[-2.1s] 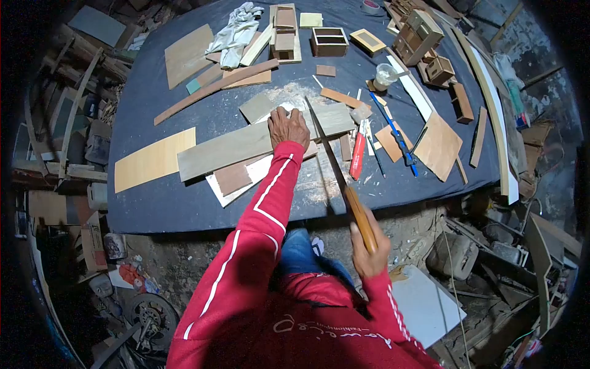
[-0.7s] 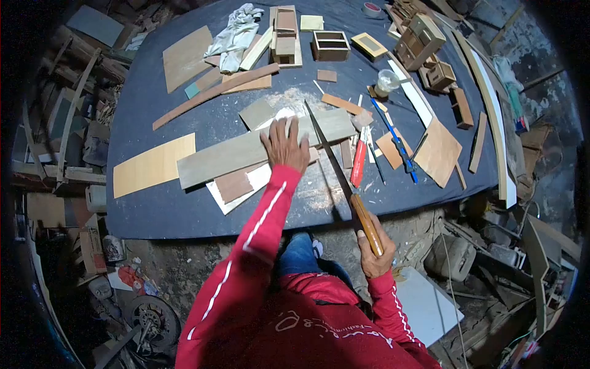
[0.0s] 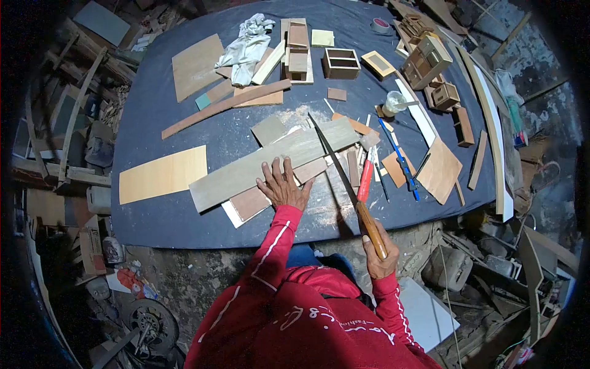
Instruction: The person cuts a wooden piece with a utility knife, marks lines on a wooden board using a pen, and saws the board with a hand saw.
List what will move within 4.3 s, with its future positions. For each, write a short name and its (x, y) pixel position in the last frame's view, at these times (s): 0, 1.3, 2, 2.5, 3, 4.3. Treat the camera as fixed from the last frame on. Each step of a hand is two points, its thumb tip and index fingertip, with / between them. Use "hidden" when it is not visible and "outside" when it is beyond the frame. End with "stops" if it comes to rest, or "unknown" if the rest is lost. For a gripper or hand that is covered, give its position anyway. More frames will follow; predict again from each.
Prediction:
hand saw with wooden handle: (350, 191) (363, 214) (368, 224) (366, 231) (365, 224) (360, 208)
long grey wooden board: (273, 163) (285, 169) (291, 169) (292, 167) (288, 168) (286, 167)
white flat board: (271, 191) (298, 196) (293, 204) (304, 217) stops
reddish-brown wooden block: (250, 202) (246, 202) (262, 201) (256, 208) stops
left hand: (312, 181)/(286, 159) (318, 147)/(312, 124) (275, 207)/(251, 188) (301, 185)/(282, 162) (325, 184)/(318, 155) (327, 148)/(323, 146)
right hand: (366, 239)/(374, 221) (373, 264)/(382, 248) (376, 268)/(387, 250) (367, 273)/(378, 255) (370, 271)/(381, 253) (365, 249)/(374, 231)

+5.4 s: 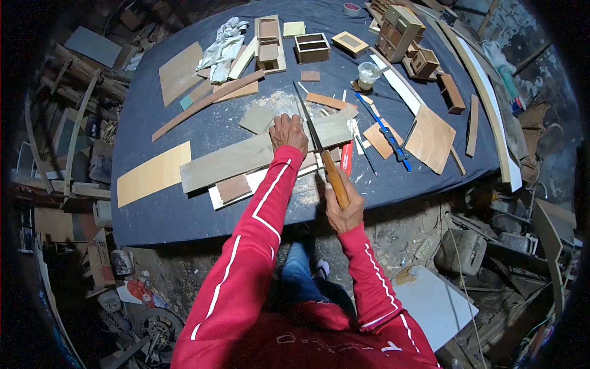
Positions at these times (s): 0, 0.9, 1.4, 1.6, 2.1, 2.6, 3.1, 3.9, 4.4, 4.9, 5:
hand saw with wooden handle: (319, 148) (328, 171) (332, 178) (319, 146) (320, 147) (320, 148) (319, 146) (332, 179) (332, 180) (333, 180) (318, 144)
right hand: (331, 190)/(340, 171) (342, 218)/(350, 198) (345, 226)/(354, 204) (330, 185)/(339, 167) (330, 187)/(338, 168) (331, 186)/(340, 169) (331, 183)/(340, 166) (344, 225)/(354, 205) (345, 227)/(353, 208) (346, 227)/(355, 207) (329, 180)/(336, 162)

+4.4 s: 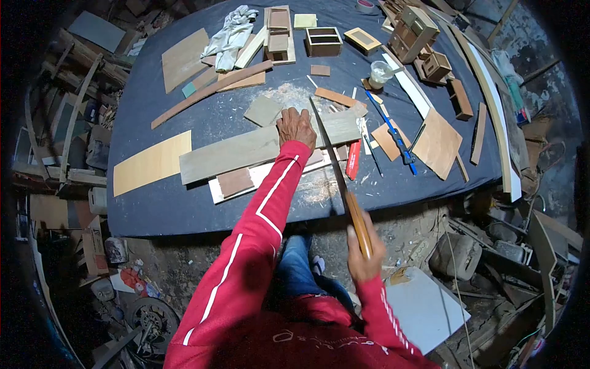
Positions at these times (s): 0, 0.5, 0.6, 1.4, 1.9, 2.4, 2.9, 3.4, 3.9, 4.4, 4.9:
hand saw with wooden handle: (342, 182) (343, 181) (329, 143) (355, 153) (352, 182) (351, 189) (351, 194) (349, 199) (348, 183) (350, 205) (347, 192)
right hand: (352, 230)/(362, 211) (354, 231)/(363, 211) (339, 181)/(347, 162) (364, 204)/(376, 185) (363, 238)/(373, 218) (363, 241)/(372, 221) (362, 247)/(372, 227) (360, 253)/(371, 233) (360, 234)/(372, 209) (359, 257)/(369, 236) (356, 241)/(365, 222)

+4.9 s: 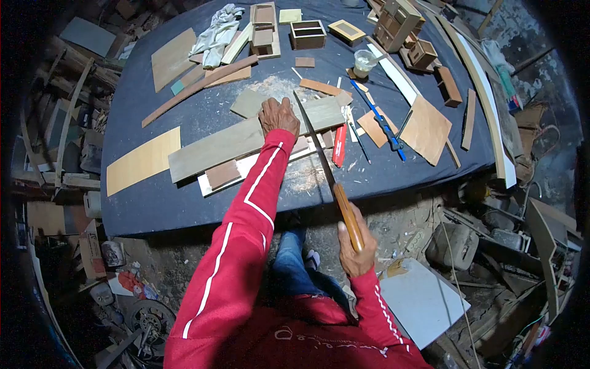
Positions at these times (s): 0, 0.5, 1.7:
hand saw with wooden handle: (330, 175) (324, 157) (336, 186)
right hand: (342, 225)/(350, 205) (338, 199)/(347, 181) (351, 237)/(361, 214)

